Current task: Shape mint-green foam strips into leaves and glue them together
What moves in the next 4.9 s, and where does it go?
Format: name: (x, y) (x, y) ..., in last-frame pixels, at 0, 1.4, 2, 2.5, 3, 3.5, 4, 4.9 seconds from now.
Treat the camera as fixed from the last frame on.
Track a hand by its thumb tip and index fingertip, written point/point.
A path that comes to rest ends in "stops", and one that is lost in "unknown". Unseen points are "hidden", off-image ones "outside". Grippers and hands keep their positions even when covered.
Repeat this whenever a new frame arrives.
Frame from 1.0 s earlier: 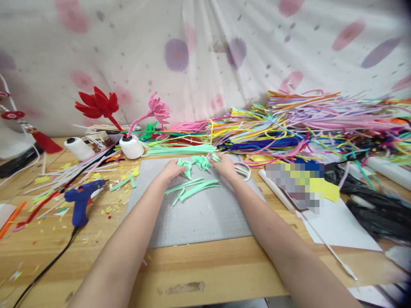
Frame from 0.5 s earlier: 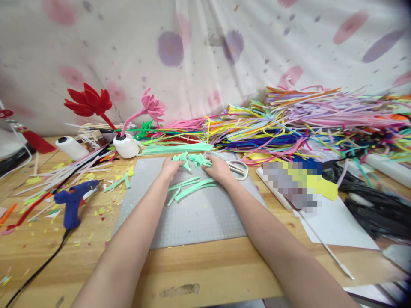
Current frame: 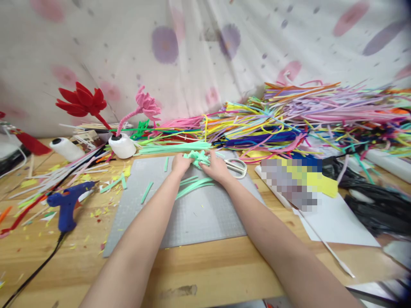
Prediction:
bunch of folded mint-green leaves: (196, 157) (200, 150) (199, 158) stops
mint-green fuzzy strip: hidden (176, 177) (184, 164) (182, 178) (180, 178) (177, 179) (176, 184) (182, 176)
left hand: (194, 159)/(190, 159) (177, 159)/(177, 160) (181, 161)/(179, 155) (188, 182)/(181, 184) (180, 179)/(179, 179) (174, 175)/(173, 176) (178, 176)/(175, 180) (188, 181)/(186, 183)
right hand: (200, 164)/(205, 154) (201, 163)/(197, 157) (196, 155)/(198, 160) (182, 174)/(185, 173) (181, 177)/(188, 176) (179, 179)/(184, 178) (177, 183)/(181, 185) (181, 175)/(187, 173)

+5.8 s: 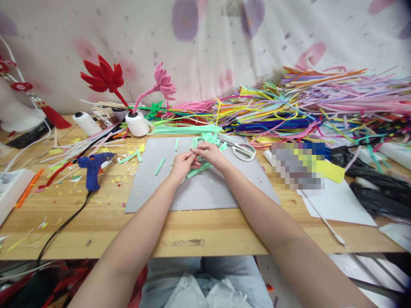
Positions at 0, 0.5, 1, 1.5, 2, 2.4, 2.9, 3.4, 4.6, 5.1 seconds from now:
left hand: (198, 154)/(198, 159) (195, 154)/(197, 155) (199, 159)/(196, 158) (192, 151)/(192, 153) (193, 147)/(191, 149) (199, 150)/(197, 153) (197, 150)/(197, 152) (195, 150)/(196, 154) (198, 154)/(199, 153) (196, 151)/(197, 153)
right hand: (193, 151)/(198, 156) (192, 149)/(196, 154) (193, 147)/(202, 152) (192, 150)/(200, 154) (192, 142)/(197, 149) (195, 142)/(202, 148) (195, 144)/(201, 149) (193, 146)/(200, 151) (197, 148)/(199, 150) (195, 145)/(197, 147)

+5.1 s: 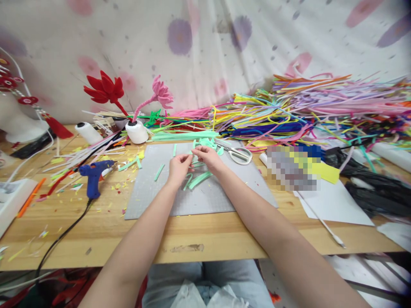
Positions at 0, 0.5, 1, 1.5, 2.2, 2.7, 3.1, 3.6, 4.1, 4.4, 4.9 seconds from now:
mint-green fuzzy strip: (194, 154) (195, 155) (192, 154) (194, 154) (195, 157) (194, 157) (193, 158) (190, 157) (187, 159) stops
left hand: (193, 156)/(194, 158) (195, 158)/(196, 160) (193, 157)/(194, 159) (195, 159)/(194, 161) (195, 161)/(196, 163) (194, 162)/(194, 164) (194, 162)/(193, 165) (188, 156)/(188, 157) (188, 155)/(183, 155) (189, 156)/(183, 159) (191, 155)/(184, 159)
right hand: (192, 150)/(195, 152) (195, 152)/(199, 156) (192, 152)/(196, 153) (193, 154)/(201, 158) (195, 153)/(200, 157) (194, 155)/(200, 158) (193, 156)/(198, 159) (189, 163)/(196, 164) (187, 164)/(192, 168) stops

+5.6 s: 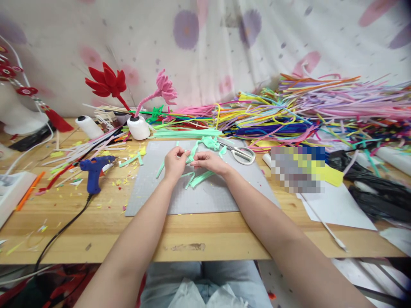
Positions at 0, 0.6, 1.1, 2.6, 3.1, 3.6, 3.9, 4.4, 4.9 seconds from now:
mint-green fuzzy strip: (189, 158) (190, 155) (191, 154) (202, 158) (202, 157) (196, 155) (191, 157) (193, 156) (193, 154)
left hand: (190, 151)/(185, 155) (193, 153)/(188, 156) (192, 153)/(190, 154) (201, 163)/(198, 165) (202, 163)/(198, 166) (193, 153)/(192, 155) (190, 152)/(187, 152) (193, 154)/(192, 152) (193, 154)/(192, 151)
right hand: (192, 164)/(197, 167) (193, 157)/(193, 160) (194, 154)/(195, 157) (204, 152)/(210, 157) (204, 151)/(211, 156) (201, 150)/(204, 158) (192, 160)/(192, 165) (194, 157)/(193, 159) (195, 155)/(192, 157)

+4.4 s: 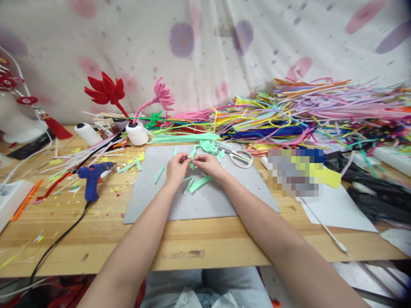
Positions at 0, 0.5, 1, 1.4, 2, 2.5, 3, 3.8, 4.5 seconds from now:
left hand: (191, 159)/(190, 157) (191, 159)/(190, 156) (188, 157)/(186, 155) (192, 154)/(190, 161) (191, 155)/(191, 159) (185, 152)/(189, 154) (192, 156)/(192, 157) (190, 154)/(190, 156) (179, 151)/(180, 151)

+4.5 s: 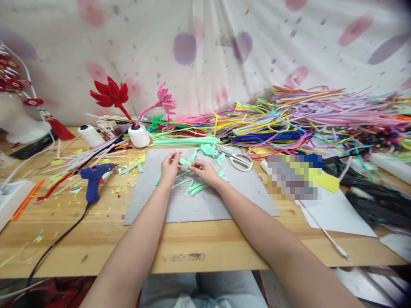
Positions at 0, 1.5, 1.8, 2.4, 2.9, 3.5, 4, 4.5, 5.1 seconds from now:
mint-green fuzzy strip: (184, 163) (191, 159) (180, 153) stops
mint-green fuzzy strip: hidden (181, 172) (181, 172) (191, 171) (193, 169) (191, 169) (192, 168) (199, 159) (197, 161)
left hand: (181, 154)/(182, 154) (165, 158)/(169, 158) (168, 158)/(170, 162) (188, 173)/(187, 173) (186, 160)/(188, 162) (191, 162)/(190, 163) (191, 167)/(193, 165) (197, 167)/(198, 169) (200, 172)/(196, 174)
right hand: (189, 168)/(190, 171) (193, 164)/(194, 167) (187, 155)/(191, 151) (200, 167)/(196, 168) (200, 161)/(201, 163) (191, 171)/(194, 175) (191, 172)/(195, 176) (196, 162)/(198, 164) (198, 162)/(199, 163)

